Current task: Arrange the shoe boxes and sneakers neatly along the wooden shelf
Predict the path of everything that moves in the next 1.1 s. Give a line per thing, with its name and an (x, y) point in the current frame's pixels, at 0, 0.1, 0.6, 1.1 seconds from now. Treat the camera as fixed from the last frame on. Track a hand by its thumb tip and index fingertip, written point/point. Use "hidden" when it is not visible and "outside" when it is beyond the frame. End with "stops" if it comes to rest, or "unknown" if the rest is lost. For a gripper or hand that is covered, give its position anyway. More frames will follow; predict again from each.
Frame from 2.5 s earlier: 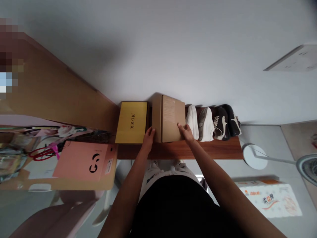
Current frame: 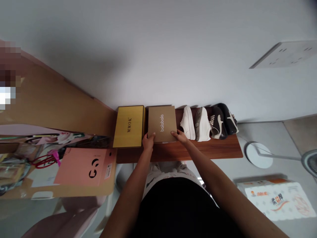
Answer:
left hand: (155, 133)/(150, 132) (155, 134)/(150, 132) (163, 132)/(157, 126) (192, 137)/(185, 132)
right hand: (170, 132)/(171, 131) (170, 132)/(171, 131) (188, 133)/(188, 132) (199, 137)/(202, 136)

